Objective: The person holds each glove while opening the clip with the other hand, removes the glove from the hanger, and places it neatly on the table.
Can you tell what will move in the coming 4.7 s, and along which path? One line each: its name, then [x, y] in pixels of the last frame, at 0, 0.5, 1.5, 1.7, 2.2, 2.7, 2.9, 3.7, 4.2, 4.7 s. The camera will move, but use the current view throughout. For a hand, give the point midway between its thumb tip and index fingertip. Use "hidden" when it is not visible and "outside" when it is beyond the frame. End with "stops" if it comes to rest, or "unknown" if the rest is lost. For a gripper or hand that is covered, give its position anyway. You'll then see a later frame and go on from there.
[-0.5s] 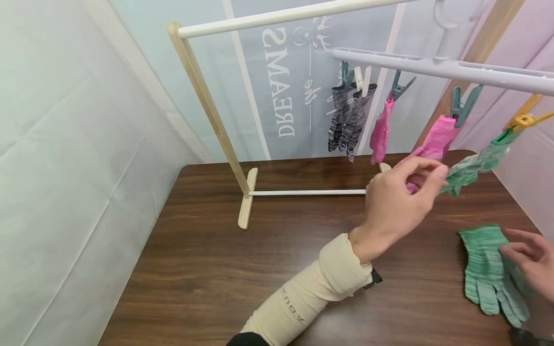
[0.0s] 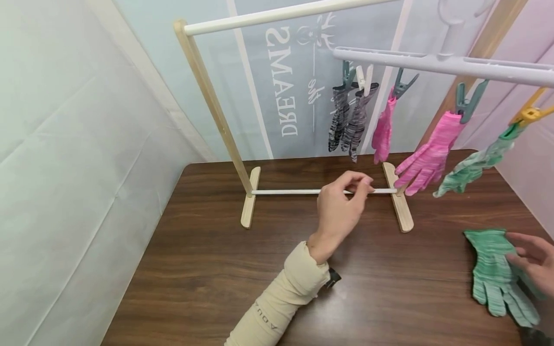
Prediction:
green knit glove: [499, 273] [500, 271] [501, 271] [498, 270] [493, 258] [497, 255] [499, 254] [507, 254] stops
left hand: [377, 179] [330, 186] [276, 178] [270, 177] [257, 177] [247, 178] stops
right hand: [522, 239] [518, 237] [522, 240] [507, 242] [489, 253] [504, 248] [506, 250] [513, 241] [505, 208] [510, 161]

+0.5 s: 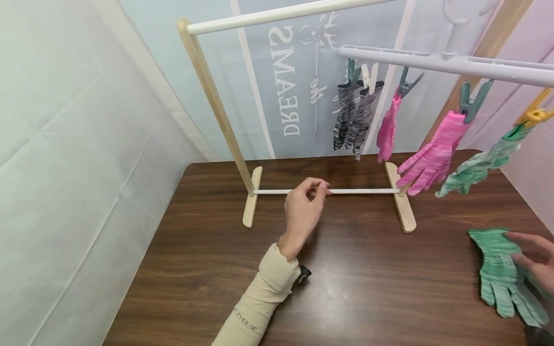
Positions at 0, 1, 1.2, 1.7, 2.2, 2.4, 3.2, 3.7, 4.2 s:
green knit glove: [504, 275] [505, 276] [502, 274] [496, 261] [499, 257] [500, 257] [505, 254] stops
left hand: [332, 183] [279, 174] [273, 173] [261, 172] [252, 174] stops
right hand: [524, 241] [528, 245] [511, 246] [492, 256] [508, 252] [511, 254] [518, 245] [509, 210] [516, 162]

